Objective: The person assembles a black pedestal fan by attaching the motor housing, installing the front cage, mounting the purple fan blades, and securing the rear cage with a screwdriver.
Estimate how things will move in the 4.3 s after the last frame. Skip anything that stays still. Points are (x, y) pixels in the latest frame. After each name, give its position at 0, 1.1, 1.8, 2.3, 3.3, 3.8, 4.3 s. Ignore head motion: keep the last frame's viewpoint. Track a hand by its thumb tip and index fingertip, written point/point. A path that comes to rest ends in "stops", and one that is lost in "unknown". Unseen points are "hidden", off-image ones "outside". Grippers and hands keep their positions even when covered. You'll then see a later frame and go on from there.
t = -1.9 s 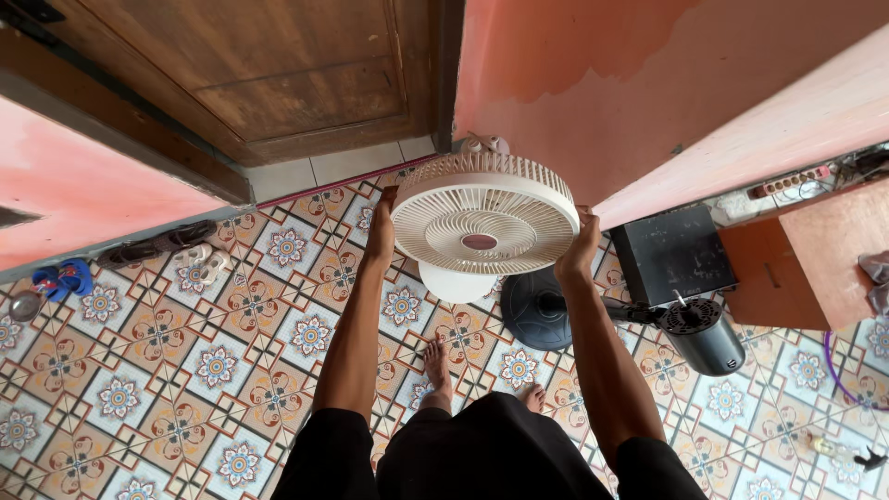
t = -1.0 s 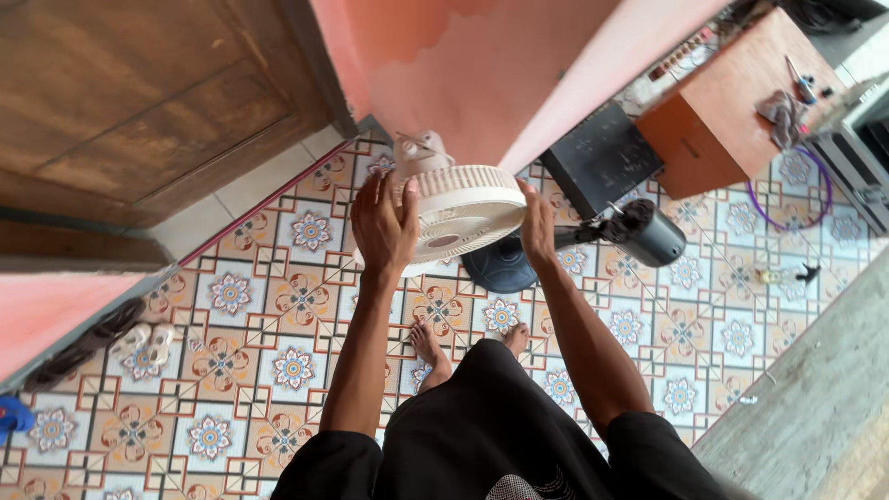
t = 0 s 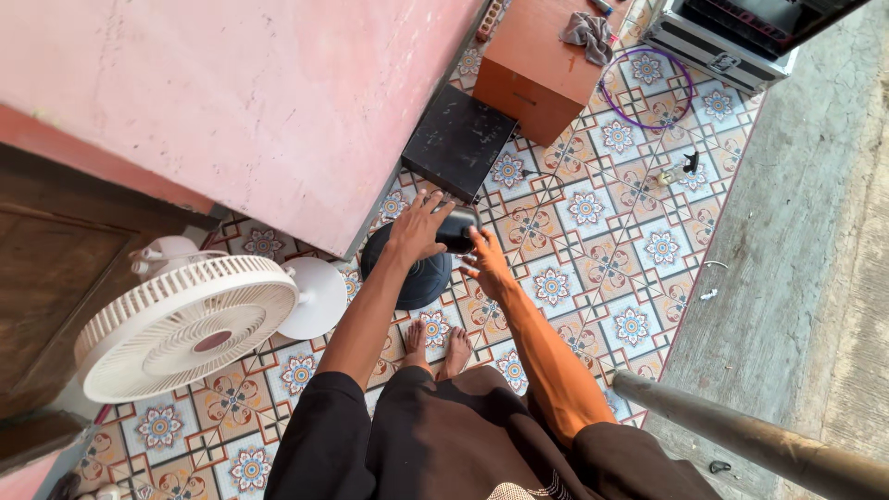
black pedestal fan stand with motor: (447, 239) (568, 174) (608, 16) outside (482, 13) (501, 21) (508, 17)
left hand: (443, 247)/(452, 200) (581, 146)/(552, 162) outside/(587, 32) outside/(541, 7) outside/(452, 15) outside outside
right hand: (473, 231)/(477, 229) (600, 148)/(592, 165) outside outside (522, 35)/(520, 11) (508, 47)/(508, 23) (516, 24)/(505, 19)

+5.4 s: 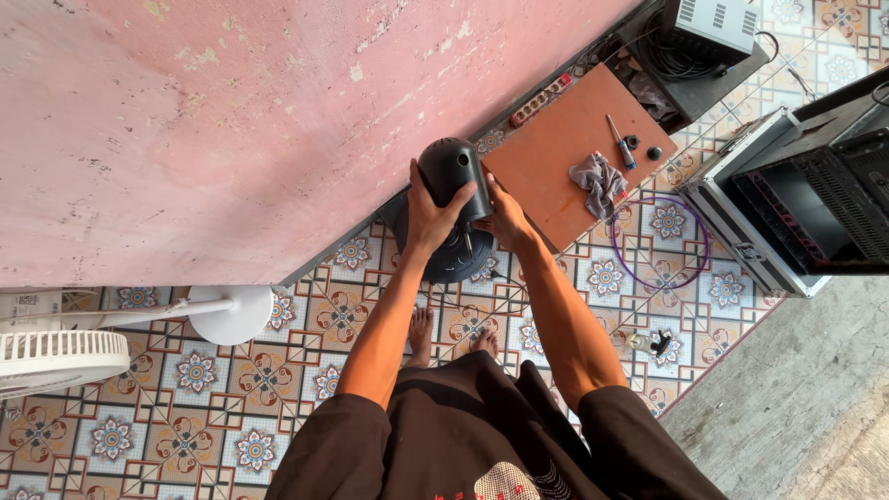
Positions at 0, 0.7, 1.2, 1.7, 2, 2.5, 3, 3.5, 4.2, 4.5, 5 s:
black pedestal fan stand with motor: (453, 201) (447, 191) (462, 180) (456, 183) (457, 187) (389, 214) stops
left hand: (470, 188)/(416, 162) (444, 181)/(394, 170) (481, 201)/(441, 132) (466, 184)/(418, 149) (458, 182)/(416, 154) (488, 273)/(479, 273) (601, 327)/(595, 321) (742, 329)/(711, 341) (883, 233)/(880, 239) outside outside
right hand: (493, 176)/(472, 184) (496, 189)/(480, 187) (488, 210)/(474, 198) (499, 197)/(485, 190) (498, 197)/(485, 193) (544, 233)/(536, 225) (672, 350)/(654, 347) (828, 437)/(792, 436) outside outside outside

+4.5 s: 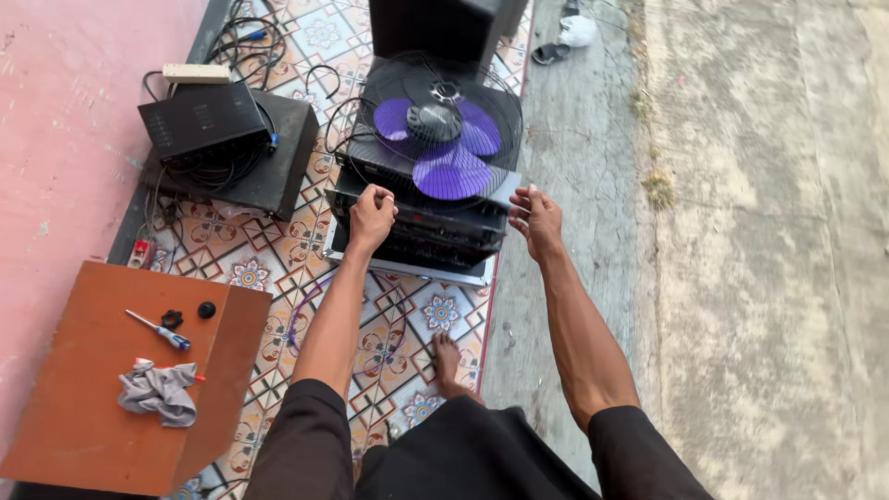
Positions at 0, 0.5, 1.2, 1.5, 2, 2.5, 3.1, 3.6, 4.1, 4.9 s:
black wire fan cage with ring hub: (443, 111) (439, 130) (438, 99) (420, 115) (293, 318) (196, 438) (127, 404) (136, 347) (109, 375) (127, 394)
black star-shaped lock nut: (171, 319) (171, 319) (171, 319) (171, 319) (171, 319) (171, 319) (171, 319) (171, 319) (171, 319) (198, 305)
left hand: (389, 197)/(390, 199) (417, 170)/(398, 139) (390, 157)/(348, 146) (277, 154)/(314, 156) (56, 426)/(91, 410) outside outside (53, 457)/(80, 442) (48, 471)/(77, 456) (73, 490)/(102, 474)
right hand: (533, 188)/(519, 193) (516, 145)/(512, 159) (534, 136)/(525, 139) (524, 120)/(519, 136) (385, 237)/(345, 269) (265, 340)/(240, 317) (118, 401)/(106, 356) (114, 419)/(94, 383) (241, 304)/(235, 294) (227, 277)/(218, 290)

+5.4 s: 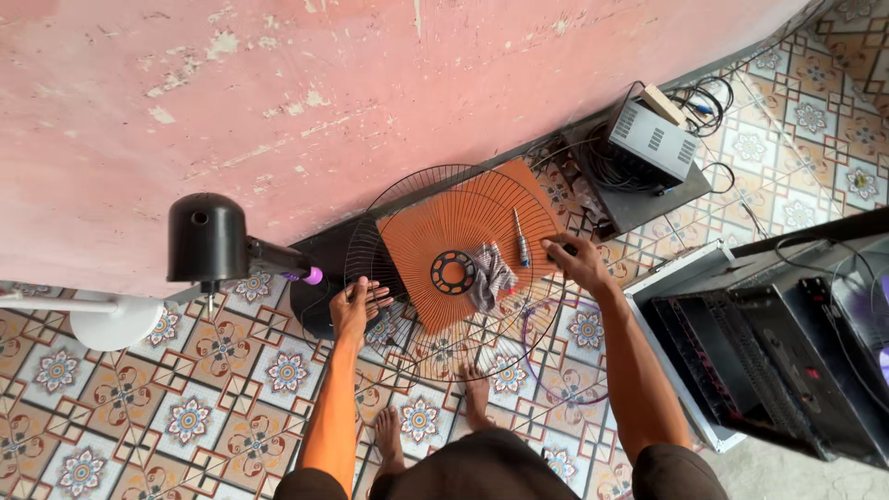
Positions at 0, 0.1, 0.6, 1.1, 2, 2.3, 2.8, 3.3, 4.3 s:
black wire fan cage with ring hub: (453, 272) (448, 278) (422, 343) (319, 375) (198, 300) (217, 287) (226, 296) (229, 297) (249, 288)
black star-shaped lock nut: (567, 250) (567, 257) (534, 345) (497, 419) (317, 335) (333, 339) (340, 355) (355, 338) (377, 280)
left hand: (362, 280)/(376, 286) (358, 285)/(370, 288) (332, 299)/(340, 289) (187, 342)/(218, 342) (81, 299)/(93, 291) (103, 278)/(112, 270) (103, 274)/(114, 271) (76, 290)/(92, 284) (104, 340)/(105, 320)
right hand: (547, 244)/(549, 249) (548, 247)/(545, 247) (508, 316)/(509, 296) (466, 386)/(476, 350) (320, 321)/(323, 307) (341, 325)/(344, 309) (347, 339)/(351, 327) (360, 331)/(358, 316) (377, 274)/(374, 268)

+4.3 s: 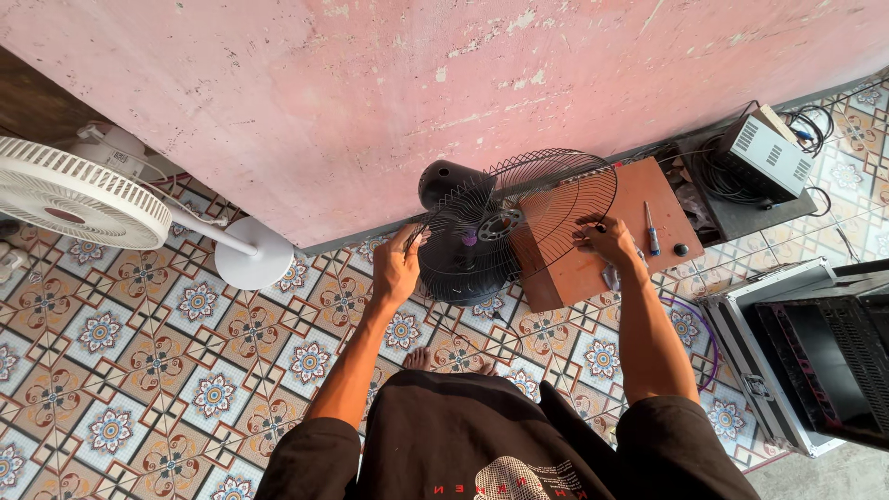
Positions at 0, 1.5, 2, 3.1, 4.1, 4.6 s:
black wire fan cage with ring hub: (500, 219) (456, 241) (481, 254) (487, 211) (491, 191) (488, 185)
black star-shaped lock nut: (600, 228) (522, 253) (614, 254) (607, 203) (518, 251) (492, 208)
left hand: (417, 238)/(420, 223) (362, 209)/(370, 207) (402, 220)/(409, 218) (396, 211)/(400, 196) (392, 214)/(403, 189) (390, 216)/(402, 188)
right hand: (585, 226)/(577, 223) (503, 232)/(486, 240) (588, 251)/(582, 247) (591, 188)/(587, 175) (510, 254)/(528, 236) (485, 215)/(497, 211)

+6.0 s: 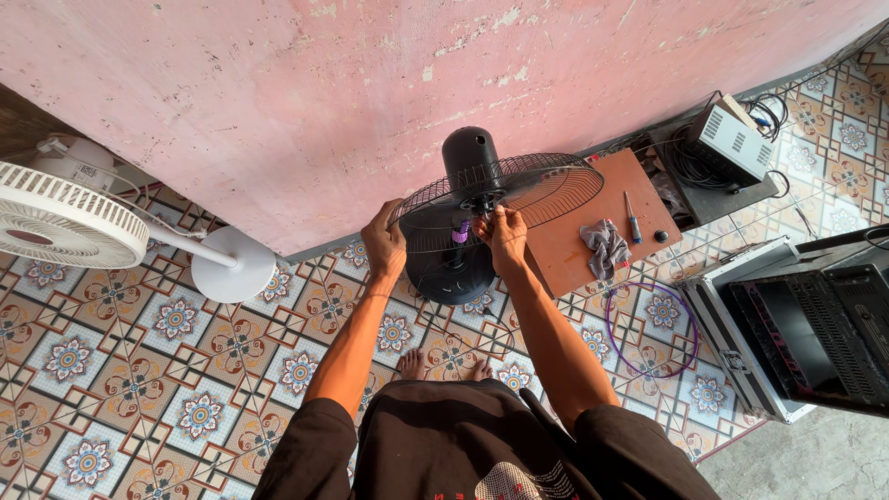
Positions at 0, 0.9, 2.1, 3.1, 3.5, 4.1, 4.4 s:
right hand: (500, 207)/(491, 211) (475, 245)/(509, 205) (473, 205)/(483, 212) (487, 201)/(495, 204) (478, 204)/(496, 205) (502, 204)/(479, 216) (500, 197)/(492, 206)

